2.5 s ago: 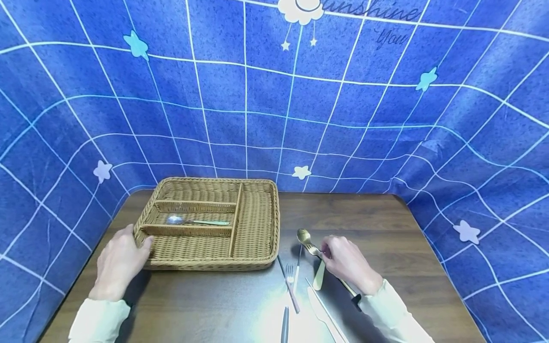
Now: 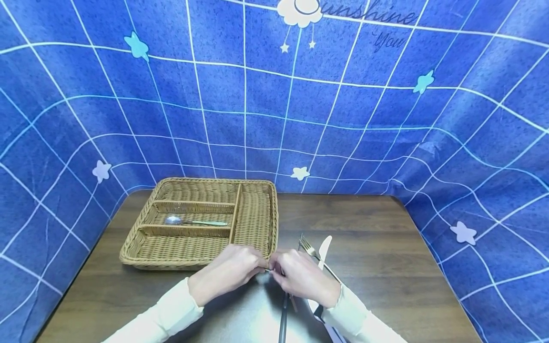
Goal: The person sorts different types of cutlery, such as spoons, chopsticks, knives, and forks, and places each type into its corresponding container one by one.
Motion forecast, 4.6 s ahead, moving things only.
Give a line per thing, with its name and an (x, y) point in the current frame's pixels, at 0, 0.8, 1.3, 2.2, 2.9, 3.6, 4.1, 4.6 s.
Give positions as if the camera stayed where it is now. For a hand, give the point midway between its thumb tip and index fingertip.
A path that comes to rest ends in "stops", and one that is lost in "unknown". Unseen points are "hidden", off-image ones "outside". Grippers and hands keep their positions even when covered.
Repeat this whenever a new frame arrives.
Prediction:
gold spoon with teal handle: (266, 269) (230, 250) (197, 234) (191, 244) (193, 251) stops
left hand: (257, 271) (219, 250) (186, 236) (180, 245) (182, 251) (183, 253) (176, 231) (128, 228)
right hand: (266, 271) (271, 237) (266, 238) stops

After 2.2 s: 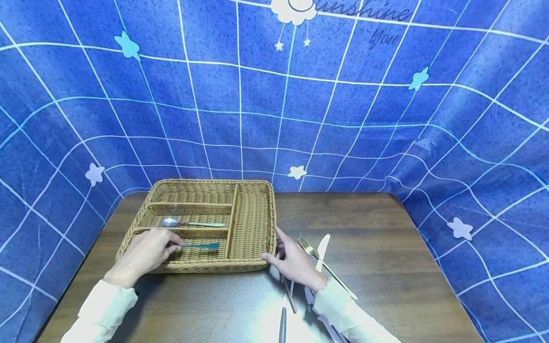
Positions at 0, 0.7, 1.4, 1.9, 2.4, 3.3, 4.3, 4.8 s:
left hand: (177, 247) (178, 253) (180, 255) (172, 234) (124, 232) (120, 240) stops
right hand: (264, 238) (263, 238) (264, 238) (264, 238) (264, 239) (281, 242) (319, 268) (326, 276)

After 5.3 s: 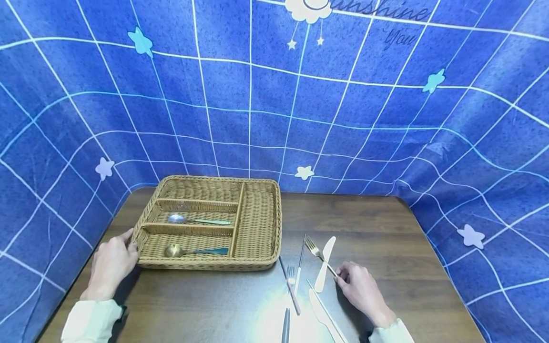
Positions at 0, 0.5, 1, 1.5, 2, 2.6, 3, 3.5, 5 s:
gold fork: (332, 270) (331, 269) (331, 269) (332, 269) (329, 262) (314, 248) (288, 248) (265, 255) (227, 226)
left hand: (127, 236) (128, 235) (128, 235) (128, 236) (128, 236) (145, 219) (220, 226) (250, 246) (211, 227)
right hand: (331, 278) (331, 278) (331, 278) (331, 277) (328, 267) (313, 253) (288, 253) (267, 259) (269, 238)

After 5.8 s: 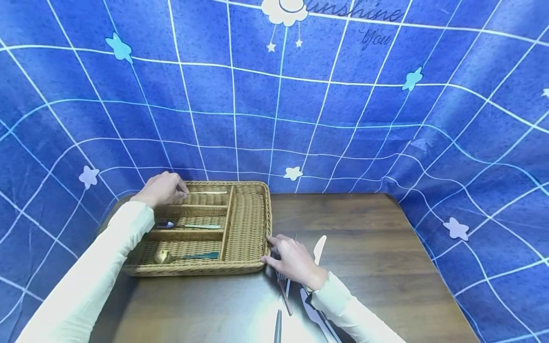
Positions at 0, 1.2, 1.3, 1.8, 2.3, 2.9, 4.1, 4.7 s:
gold spoon with teal handle: (186, 257) (186, 257) (186, 257) (186, 257) (186, 257) (186, 257) (186, 257) (173, 256)
left hand: (181, 196) (181, 201) (183, 199) (148, 209) (115, 236) (115, 240) stops
right hand: (259, 247) (259, 246) (259, 246) (259, 246) (259, 246) (252, 238) (191, 257) (190, 254)

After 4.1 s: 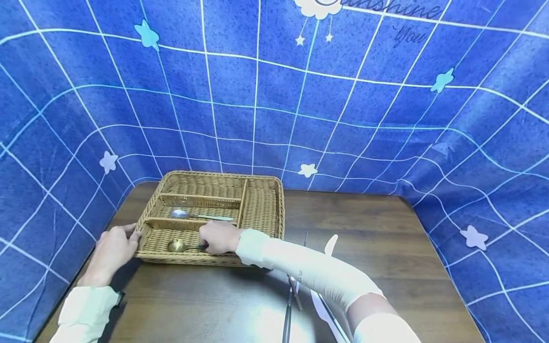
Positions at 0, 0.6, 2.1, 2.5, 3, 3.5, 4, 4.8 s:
gold spoon with teal handle: (196, 247) (196, 247) (202, 240) (201, 217) (206, 209) (202, 213) stops
right hand: (204, 248) (203, 245) (207, 240) (207, 224) (207, 211) (203, 213) (202, 211) (238, 207)

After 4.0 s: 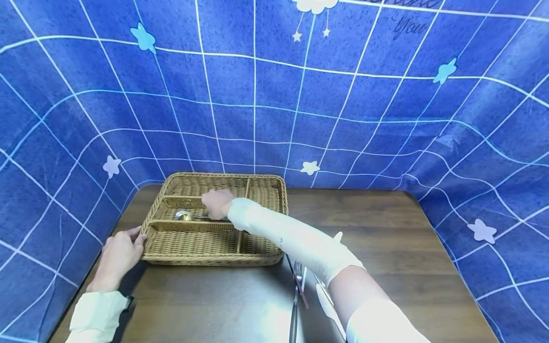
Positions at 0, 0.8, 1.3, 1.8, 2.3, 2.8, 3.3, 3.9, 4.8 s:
gold table knife: (338, 236) (338, 236) (338, 236) (338, 236) (332, 259) (334, 259) (337, 261) (345, 250) (327, 227)
left hand: (137, 231) (138, 230) (137, 231) (138, 230) (138, 230) (138, 231) (137, 231) (138, 230) (150, 217)
right hand: (205, 212) (241, 207) (286, 221) (333, 249) (328, 262) (331, 264) (333, 269) (341, 256) (328, 230)

